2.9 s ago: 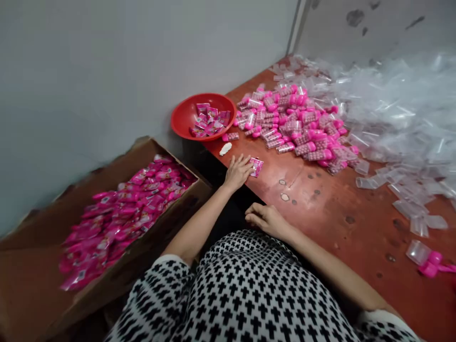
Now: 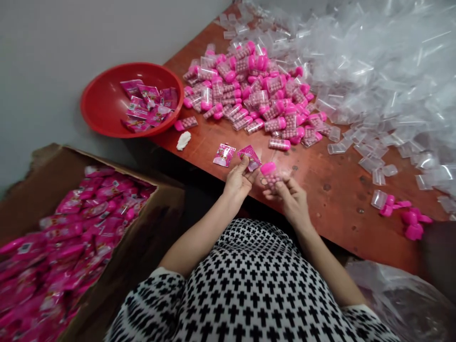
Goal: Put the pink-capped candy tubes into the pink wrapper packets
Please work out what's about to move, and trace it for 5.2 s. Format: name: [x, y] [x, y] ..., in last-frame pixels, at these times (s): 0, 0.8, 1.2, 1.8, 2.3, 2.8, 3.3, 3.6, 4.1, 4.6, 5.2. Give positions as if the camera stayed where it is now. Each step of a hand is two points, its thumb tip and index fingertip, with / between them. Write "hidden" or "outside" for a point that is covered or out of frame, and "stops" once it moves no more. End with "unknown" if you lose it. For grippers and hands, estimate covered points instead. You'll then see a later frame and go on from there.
pink wrapper packet: [249, 159] [256, 153] [261, 152] [262, 156] [263, 162] [256, 171] hidden hidden hidden hidden hidden
pink-capped candy tube: [270, 175] [265, 173] [265, 172] [268, 172] [266, 174] [259, 179] hidden hidden hidden hidden hidden
pink wrapper packet: [224, 155] [224, 155] [224, 155] [224, 155] [224, 155] [224, 155] [224, 155] [224, 155] [226, 153] [246, 170] [239, 168]
pink-capped candy tube: [279, 144] [279, 144] [279, 144] [279, 144] [279, 144] [279, 144] [279, 144] [279, 144] [279, 144] [279, 144] [286, 161]
left hand: [249, 156]/[247, 160] [264, 159]/[260, 164] [272, 162]/[267, 166] [272, 165]/[268, 169] [273, 172]/[270, 176] [266, 185]/[264, 190] [162, 156]/[153, 147] [187, 137]/[186, 133] [224, 159]/[225, 154] [243, 170]/[245, 166] [241, 167]/[238, 172]
right hand: [279, 182]/[275, 178] [269, 181]/[269, 175] [270, 180]/[268, 178] [270, 181]/[270, 178] [270, 180]/[269, 181] [261, 185]/[268, 182] [245, 180]/[249, 183] [246, 183]/[250, 187] [246, 184]/[249, 188] [247, 169]/[251, 158] [290, 164]/[279, 157]

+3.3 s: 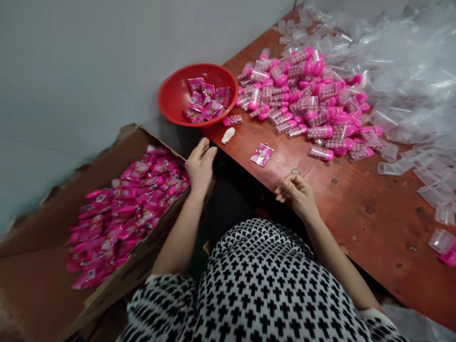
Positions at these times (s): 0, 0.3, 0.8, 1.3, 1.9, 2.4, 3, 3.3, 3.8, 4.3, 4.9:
pink wrapper packet: [262, 154] [262, 154] [263, 153] [285, 172] [278, 169] [272, 163] [287, 159] [295, 158] [302, 162] [295, 169] hidden
pink-capped candy tube: [321, 153] [321, 153] [321, 153] [321, 153] [325, 171] [311, 174] [293, 180] [296, 178] [300, 179] [296, 181] hidden
left hand: [213, 146]/[206, 137] [231, 133]/[230, 129] [261, 158]/[262, 154] [284, 172]/[283, 168] [281, 168]/[275, 173] [271, 159]/[270, 163] [291, 158]/[285, 165] [303, 169]/[297, 167] [311, 174]/[304, 180] [306, 182]/[301, 186] [265, 161]/[261, 149]
right hand: [283, 181]/[285, 186] [284, 185]/[285, 190] [283, 186]/[284, 191] [287, 171]/[291, 162] [330, 175]/[319, 166] [309, 177]/[312, 178] [293, 187]/[295, 184] [295, 187]/[298, 184] [299, 186]/[301, 185] [301, 185]/[305, 183] [287, 181]/[287, 187]

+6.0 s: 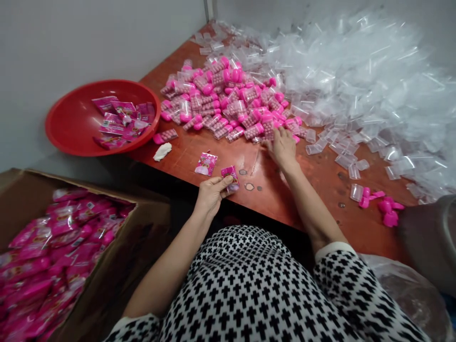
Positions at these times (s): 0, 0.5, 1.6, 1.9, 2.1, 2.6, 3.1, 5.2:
pink wrapper packet: [230, 179] [217, 174] [221, 168] [221, 162] [224, 161] [227, 160] [228, 161] hidden
pink-capped candy tube: [274, 133] [257, 161] [231, 183] [231, 182] [233, 181] [234, 179] [234, 178] hidden
left hand: [233, 177]/[231, 180] [215, 170]/[213, 173] [217, 163]/[220, 169] [226, 167]/[225, 169] [228, 168]/[229, 172] [233, 169]/[233, 174] [236, 171]/[235, 178] unknown
right hand: [266, 142]/[270, 133] [258, 157]/[270, 152] [233, 189]/[234, 183] [233, 189]/[235, 181] [234, 187]/[236, 180] [236, 187]/[238, 178] [236, 186]/[241, 178] unknown

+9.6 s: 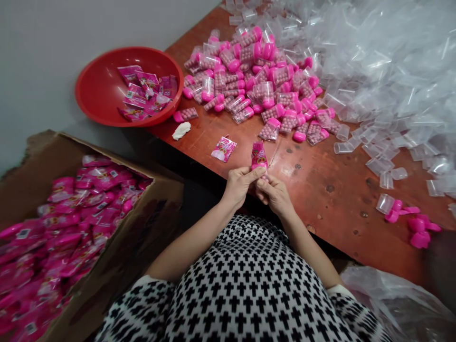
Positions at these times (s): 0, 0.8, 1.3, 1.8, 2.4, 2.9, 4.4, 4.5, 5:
pink wrapper packet: [259, 156] [252, 153] [256, 154] [256, 153] [256, 158] [251, 160] [244, 160] [249, 162] [244, 164]
pink-capped candy tube: [260, 172] [257, 171] [259, 172] [260, 171] [259, 174] hidden [254, 177] [255, 177] [249, 177]
left hand: [266, 168]/[264, 174] [257, 165]/[257, 173] [257, 166]/[260, 175] [255, 168]/[258, 176] [259, 170]/[261, 181] [256, 171]/[261, 180] [255, 165]/[258, 172] [258, 169]/[260, 175] [246, 171]/[250, 181]

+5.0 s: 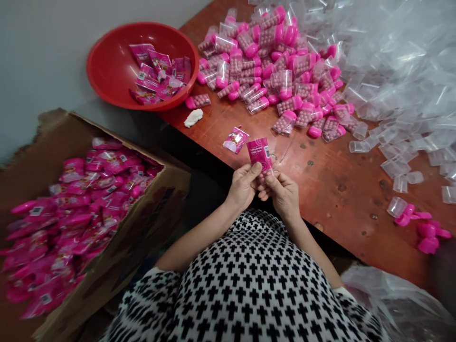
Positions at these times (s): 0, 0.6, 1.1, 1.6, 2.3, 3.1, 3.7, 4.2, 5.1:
pink wrapper packet: [259, 156] [187, 142] hidden hidden hidden hidden hidden hidden hidden
pink-capped candy tube: [264, 170] [192, 145] hidden hidden hidden hidden hidden hidden hidden
pink wrapper packet: [236, 140] [236, 140] [238, 138] [239, 137] [249, 146] [238, 146] [234, 140] [248, 135] [262, 137]
pink-capped candy tube: [285, 122] [285, 122] [285, 122] [285, 122] [285, 122] [270, 138] [257, 162] [261, 158] [266, 159]
left hand: [263, 163]/[264, 173] [187, 159]/[207, 152] [237, 144]/[239, 138] [237, 142]/[239, 136] [249, 148]/[247, 148] [234, 145]/[234, 146] [231, 136]/[234, 141] [249, 136]/[252, 146] [272, 150]/[265, 160]
right hand: [267, 177]/[266, 181] [258, 174]/[261, 174] [260, 168]/[262, 175] [250, 159]/[254, 167] [248, 145]/[254, 135] [269, 141]/[272, 127] [258, 164]/[258, 169] [260, 161]/[259, 168] [265, 161]/[262, 164]

